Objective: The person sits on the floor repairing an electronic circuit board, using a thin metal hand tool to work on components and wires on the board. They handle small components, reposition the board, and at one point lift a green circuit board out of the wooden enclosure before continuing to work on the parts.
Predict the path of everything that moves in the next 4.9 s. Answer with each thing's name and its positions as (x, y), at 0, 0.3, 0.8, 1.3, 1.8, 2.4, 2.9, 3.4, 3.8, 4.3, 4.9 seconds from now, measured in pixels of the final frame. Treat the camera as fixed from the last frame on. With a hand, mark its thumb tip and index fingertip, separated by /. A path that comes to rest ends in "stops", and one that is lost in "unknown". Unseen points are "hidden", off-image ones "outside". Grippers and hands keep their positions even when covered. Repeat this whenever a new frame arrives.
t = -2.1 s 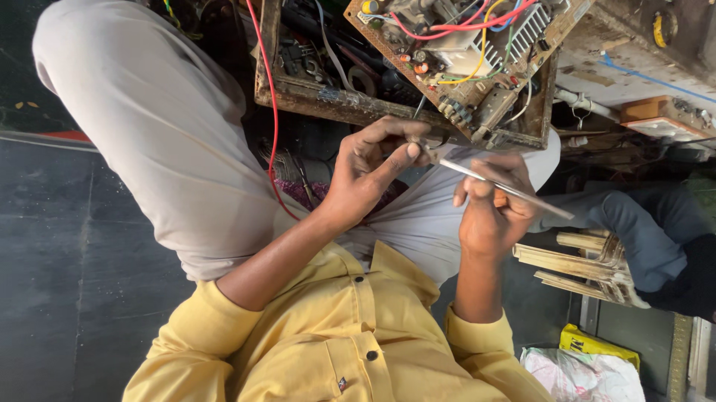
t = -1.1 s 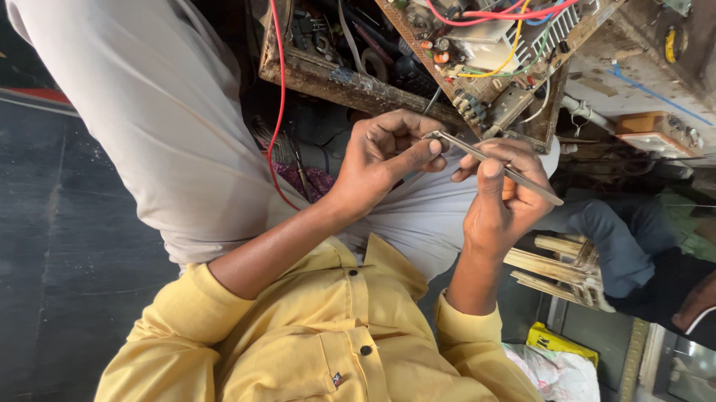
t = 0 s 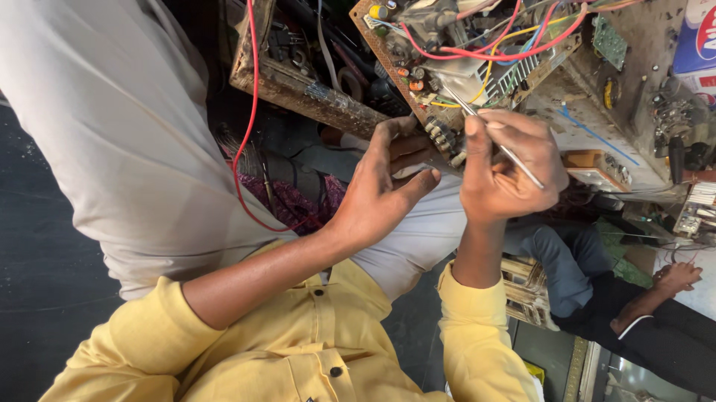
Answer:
metal tweezers: (493, 136) (477, 131) (463, 125) stops
left hand: (437, 176)/(417, 123) (436, 189)/(413, 113) (427, 193)/(409, 110) stops
right hand: (472, 119)/(498, 128) (453, 111)/(478, 120) (445, 111)/(466, 119) (444, 111)/(465, 117) (446, 110)/(466, 119) (448, 112)/(467, 122) stops

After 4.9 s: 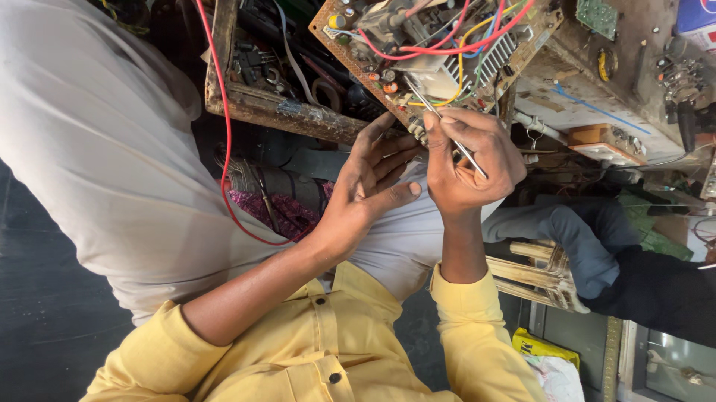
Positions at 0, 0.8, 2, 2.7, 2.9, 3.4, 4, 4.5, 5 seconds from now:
metal tweezers: (445, 126) (453, 130) (463, 122) (450, 123) (443, 126) (439, 128) (444, 129) (443, 129) (465, 125)
right hand: (429, 113)/(447, 123) (433, 114)/(453, 124) (439, 106)/(464, 114) (431, 109)/(449, 118) (425, 113)/(444, 122) (418, 116)/(439, 122) (421, 118)/(441, 121) (423, 116)/(443, 124) (440, 106)/(461, 118)

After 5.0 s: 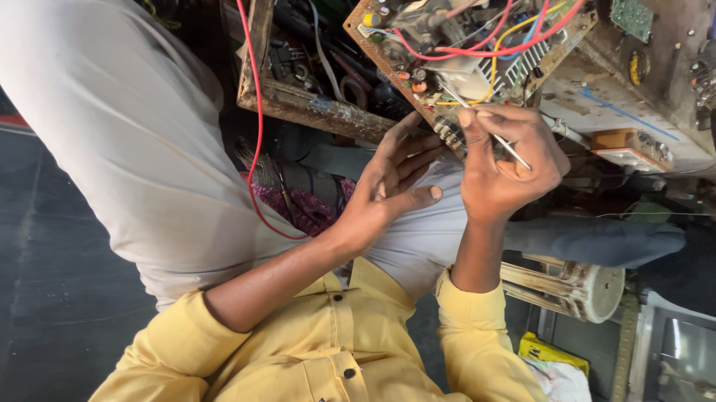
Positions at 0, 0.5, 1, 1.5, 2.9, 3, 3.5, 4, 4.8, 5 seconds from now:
metal tweezers: (487, 126) (499, 117) (496, 115) (494, 113) (507, 124) (505, 122) (496, 129) (561, 163) (479, 123) (479, 123)
small black transistor: (435, 80) (442, 80) (437, 80) (433, 78) (455, 82) (454, 81) (453, 84) (449, 83) hidden hidden
brown circuit board with heat sink and wires: (469, 47) (471, 48) (467, 52) (464, 54) (483, 50) (483, 49) (483, 52) stops
left hand: (437, 199)/(417, 111) (439, 201)/(423, 113) (427, 200)/(416, 112) (423, 200)/(412, 112) (450, 209)/(432, 112) (450, 208)/(431, 112) (447, 207)/(430, 111) (445, 206)/(428, 110) (435, 209)/(429, 111) (432, 207)/(430, 109)
right hand: (463, 107)/(483, 119) (469, 98)/(498, 102) (465, 94)/(491, 98) (467, 95)/(488, 98) (481, 108)/(508, 111) (482, 107)/(507, 112) (472, 113)/(495, 115) (534, 135)/(531, 127) (457, 87)/(463, 89) (456, 85)/(464, 87)

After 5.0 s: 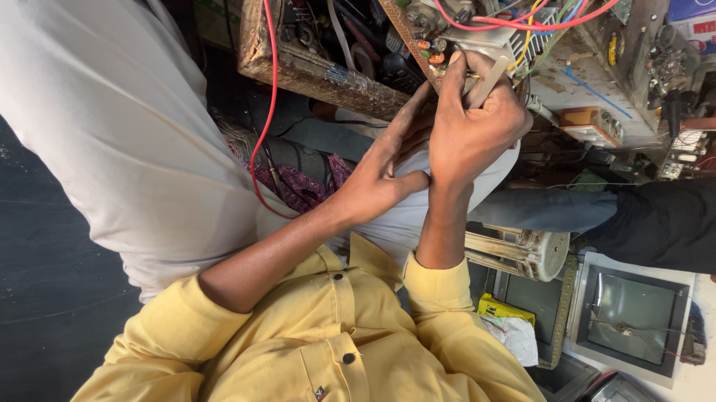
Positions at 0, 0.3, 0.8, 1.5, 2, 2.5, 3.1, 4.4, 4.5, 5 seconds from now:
metal tweezers: (478, 98) (477, 97) (481, 98) (472, 107) (471, 104) (464, 120) (466, 118) (460, 119) (456, 118) (459, 126)
brown circuit board with heat sink and wires: (481, 22) (484, 24) (486, 24) (485, 26) (483, 27) (485, 23) (484, 28) (476, 25) (471, 23) (453, 28)
left hand: (427, 183)/(428, 81) (421, 180)/(430, 84) (422, 179)/(430, 82) (421, 184)/(430, 82) (419, 185)/(431, 80) (417, 185)/(431, 81) (414, 185)/(428, 82) (404, 190)/(421, 83) (399, 189)/(416, 83) (387, 191)/(399, 82)
right hand: (457, 57)/(464, 59) (459, 53)/(464, 59) (462, 53)/(463, 66) (463, 61)/(468, 50) (457, 62)/(463, 53) (459, 75)/(469, 52) (457, 74)/(463, 49) (447, 77)/(453, 53) (445, 78)/(451, 52) (440, 84)/(443, 63)

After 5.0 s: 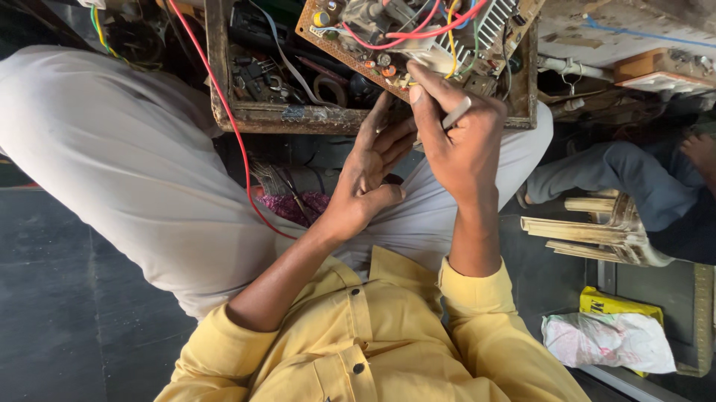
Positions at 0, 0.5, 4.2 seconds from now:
metal tweezers: (445, 123) (506, 143) (464, 88)
right hand: (415, 88)/(413, 67) (472, 154)/(484, 124) (434, 70)/(447, 64)

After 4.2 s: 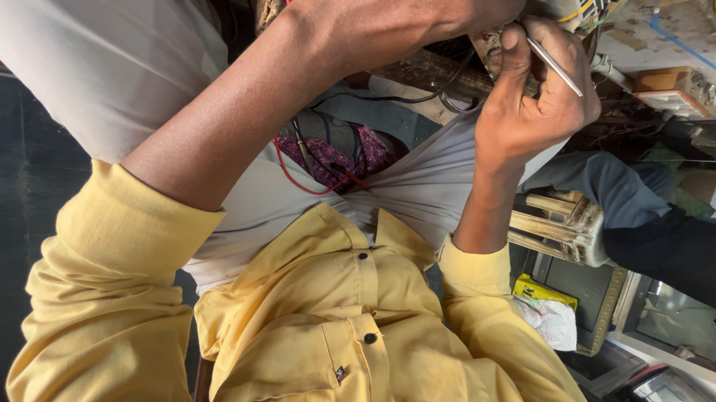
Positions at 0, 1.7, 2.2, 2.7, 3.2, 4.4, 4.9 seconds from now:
metal tweezers: (541, 54) (546, 54) (550, 52) (555, 61) (666, 81) (562, 40) (556, 39)
right hand: (516, 23)/(529, 20) (522, 26)/(531, 22) (521, 23)/(531, 13) (531, 29)/(536, 21) (621, 64)/(613, 44) (526, 28)/outside (520, 25)/outside

